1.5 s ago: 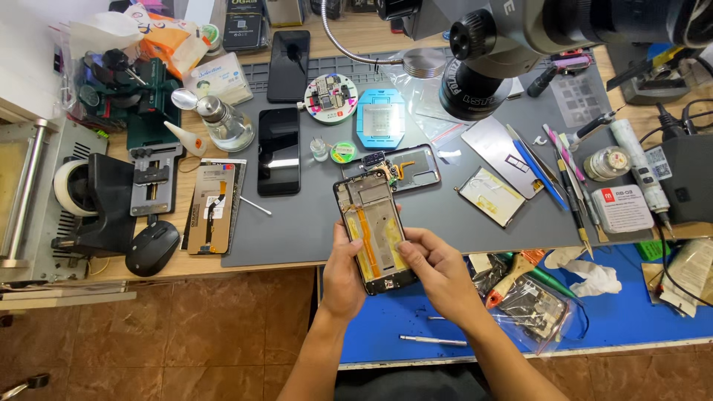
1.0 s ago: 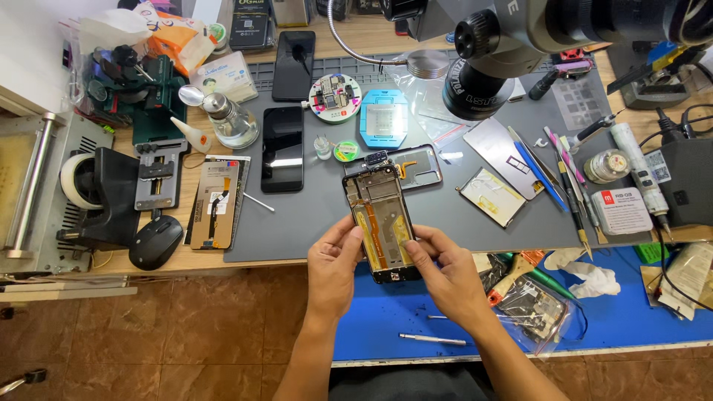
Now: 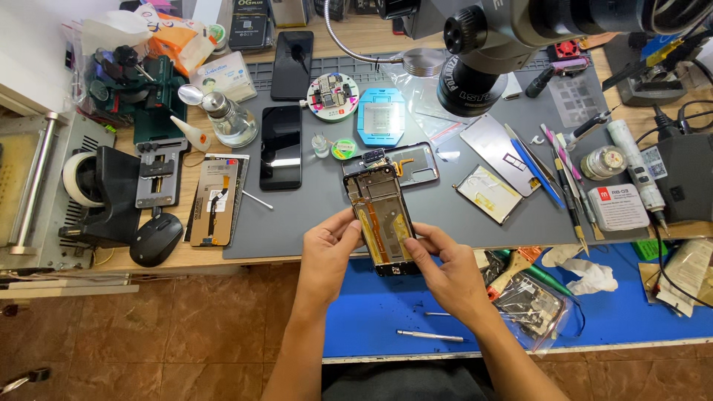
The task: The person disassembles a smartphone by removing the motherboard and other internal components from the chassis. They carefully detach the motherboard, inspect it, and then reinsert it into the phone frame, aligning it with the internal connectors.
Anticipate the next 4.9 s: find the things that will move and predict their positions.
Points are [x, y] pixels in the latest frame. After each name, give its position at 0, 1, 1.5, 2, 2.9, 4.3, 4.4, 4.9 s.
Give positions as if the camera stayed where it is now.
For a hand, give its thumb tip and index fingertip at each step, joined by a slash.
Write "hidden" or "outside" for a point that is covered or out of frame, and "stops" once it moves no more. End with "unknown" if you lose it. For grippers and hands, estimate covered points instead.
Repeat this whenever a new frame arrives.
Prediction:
phone chassis with yellow adhesive and orange flex cable: [382, 222] [373, 221] [383, 218] [382, 253] [402, 226] stops
copper-backed phone display panel: [214, 202] [214, 202] [214, 202] [214, 202] [214, 202] [218, 192] [213, 192] [382, 224]
left hand: [365, 221]/[367, 202] [356, 217]/[364, 208] [363, 215]/[368, 201] [389, 280]/[380, 217] [285, 230]/[300, 207] [235, 198]/[185, 183] [231, 202]/[180, 185] [388, 257]/[360, 212]
right hand: [407, 243]/[402, 226] [393, 250]/[389, 231] [408, 237]/[402, 221] [403, 246]/[383, 242] [379, 288]/[384, 216] [471, 219]/[464, 219] [476, 219]/[470, 217] [392, 288]/[389, 242]

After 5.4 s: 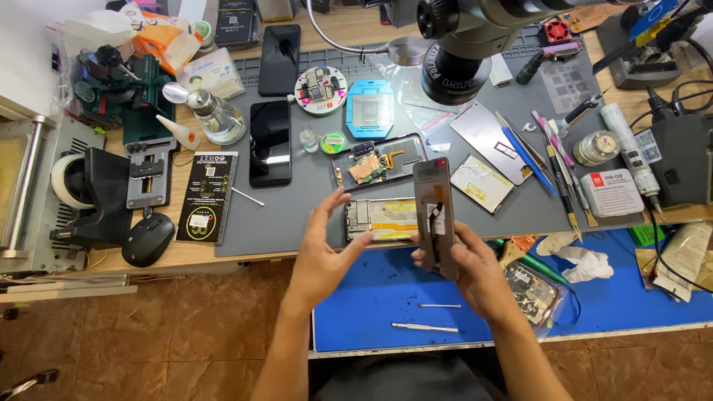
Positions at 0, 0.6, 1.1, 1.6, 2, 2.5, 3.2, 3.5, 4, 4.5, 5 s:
phone chassis with yellow adhesive and orange flex cable: [390, 219] [390, 219] [390, 219] [390, 219] [390, 219] [390, 219] [390, 219] [390, 219] [393, 220] [390, 215] [357, 208]
copper-backed phone display panel: [435, 217] [275, 220] [205, 195] [205, 208] stops
motherboard with copper shielding: [368, 168] [368, 168] [368, 168] [368, 168] [365, 165] [364, 164] [390, 182] [400, 184] [449, 203] [448, 205] [434, 215]
left hand: [372, 240]/[341, 189] [314, 228]/[279, 196] [232, 208]/[179, 193] [321, 189]/[307, 166] [367, 181]/[353, 149] [367, 181]/[350, 144] [401, 205]/[360, 173] [408, 219]/[367, 170] [352, 248]/[345, 200] [375, 244]/[345, 176] [297, 186]/[323, 147]
right hand: [450, 244]/[434, 220] [331, 250]/[328, 226] [400, 179]/[401, 176] [415, 183]/[414, 181] [430, 190]/[429, 185] [416, 190]/[415, 186] [405, 189]/[397, 188] [409, 193]/[407, 192] [462, 208]/[456, 208] [460, 210]/[451, 214] [451, 223]/[444, 222]

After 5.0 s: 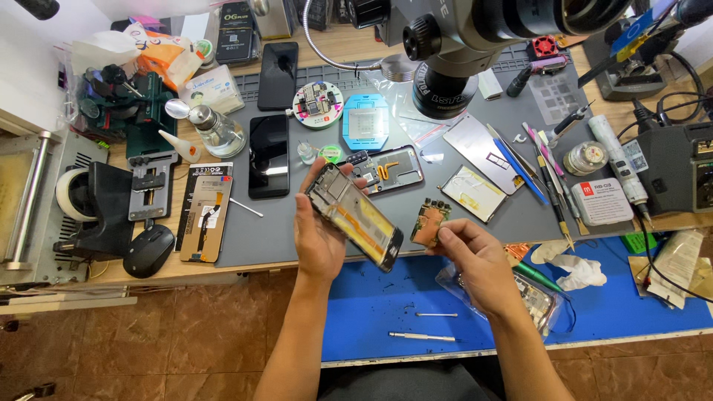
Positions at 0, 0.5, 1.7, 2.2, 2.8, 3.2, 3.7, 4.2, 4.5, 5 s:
phone chassis with yellow adhesive and orange flex cable: [353, 217] [370, 247] [391, 277] stops
motherboard with copper shielding: [429, 224] [414, 219] [392, 238] [391, 241] [389, 239] [389, 241] [390, 243] [389, 243] stops
left hand: [295, 197]/[320, 159] [328, 209]/[368, 185] [366, 219]/[413, 225] [368, 219]/[415, 226] [364, 216]/[414, 225] [365, 217]/[414, 226] [375, 219]/[413, 226] [368, 221]/[413, 224] [363, 214]/[412, 224] [363, 230]/[404, 228]
right hand: [445, 231]/[439, 230] [432, 226]/[432, 214] [397, 221]/[392, 221] [389, 225]/[385, 227] [390, 225]/[386, 227] [388, 227]/[388, 230] [391, 228]/[390, 229] [389, 227]/[388, 224] [402, 218]/[396, 213] [386, 240]/[390, 235]

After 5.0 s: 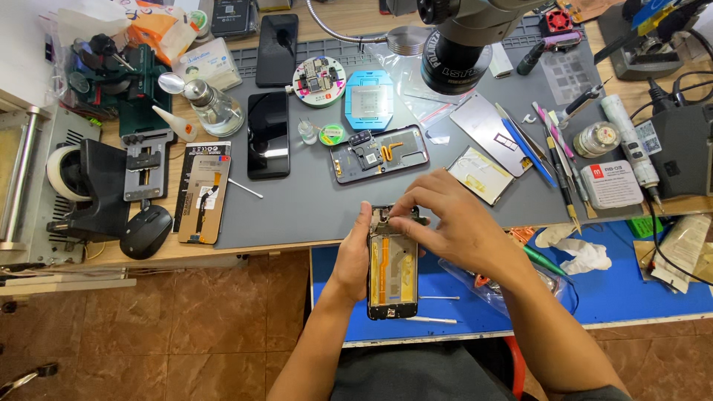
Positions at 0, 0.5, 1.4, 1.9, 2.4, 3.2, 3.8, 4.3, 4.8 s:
motherboard with copper shielding: [391, 222] [414, 201] [395, 212] [396, 220] [398, 231] [402, 233] stops
left hand: [367, 212]/[409, 211] [352, 203]/[401, 198] [367, 215]/[409, 209] [349, 207]/[410, 209] [342, 207]/[411, 210] [349, 205]/[417, 211] [352, 208]/[418, 214] [354, 208]/[417, 213] [369, 218]/[401, 221]
right hand: [392, 222]/[397, 216] [423, 221]/[417, 208] [411, 219]/[407, 210] [409, 215]/[406, 212] [408, 225]/[405, 228] [409, 224]/[410, 228] [406, 228]/[409, 233] [411, 226]/[413, 232] [415, 223]/[416, 229]

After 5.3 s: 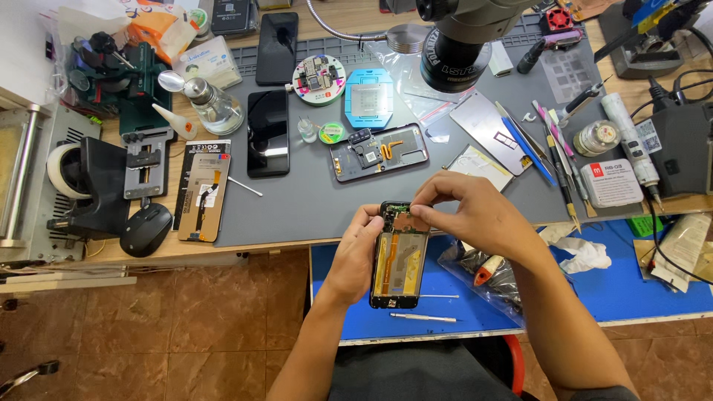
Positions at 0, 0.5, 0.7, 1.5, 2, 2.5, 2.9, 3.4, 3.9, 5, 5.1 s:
phone chassis with yellow adhesive and orange flex cable: [399, 255] [399, 253] [390, 243] [394, 244] [393, 249] [389, 251] [396, 246] [394, 241] stops
motherboard with copper shielding: [405, 219] [401, 213] [388, 205] [392, 208] [391, 209] [388, 214] [396, 212] [394, 209] [395, 207] [389, 204] [391, 203]
left hand: [381, 226]/[394, 221] [374, 215]/[392, 202] [360, 215]/[378, 200] [366, 220]/[382, 198] [364, 217]/[381, 198] [392, 222]/[388, 203] [388, 236]/[383, 199] [391, 220]/[391, 197] [393, 223]/[389, 190] [391, 216]/[387, 189] [392, 222]/[385, 190]
right hand: [418, 211]/[418, 216] [418, 190]/[422, 175] [430, 202]/[433, 190] [412, 204]/[421, 193] [410, 206]/[416, 195] [406, 217]/[411, 202] [415, 212]/[421, 199] [413, 211]/[421, 198] [414, 208]/[421, 197] [406, 206]/[412, 193] [407, 203]/[414, 189]

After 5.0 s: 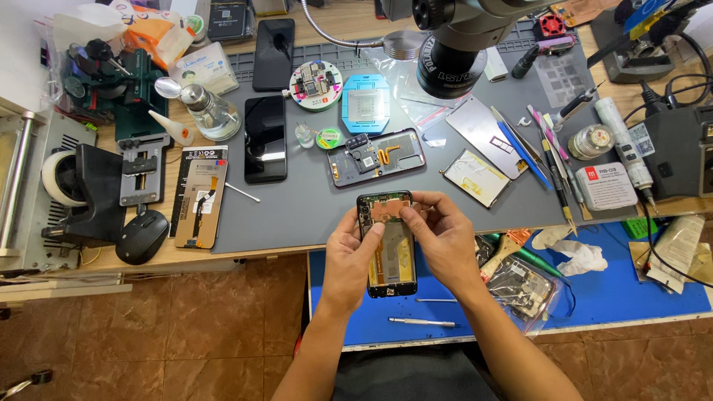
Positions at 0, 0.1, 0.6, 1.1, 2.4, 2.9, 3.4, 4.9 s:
phone chassis with yellow adhesive and orange flex cable: [387, 244] [389, 244] [391, 245] [376, 204] [378, 213] [377, 215] [376, 213] [381, 239]
motherboard with copper shielding: [385, 209] [387, 208] [390, 203] [371, 167] [377, 180] [378, 181] [373, 179] [373, 200]
left hand: [388, 221]/[384, 195] [389, 228]/[382, 196] [368, 231]/[373, 198] [352, 191]/[354, 169] [356, 198]/[359, 172] [357, 201]/[360, 173] [354, 200]/[353, 171] [368, 222]/[360, 187]
right hand: [403, 212]/[409, 199] [404, 209]/[410, 194] [406, 201]/[410, 188] [406, 172]/[408, 159] [395, 188]/[400, 158] [393, 192]/[398, 164] [396, 186]/[393, 165] [376, 185]/[382, 186]

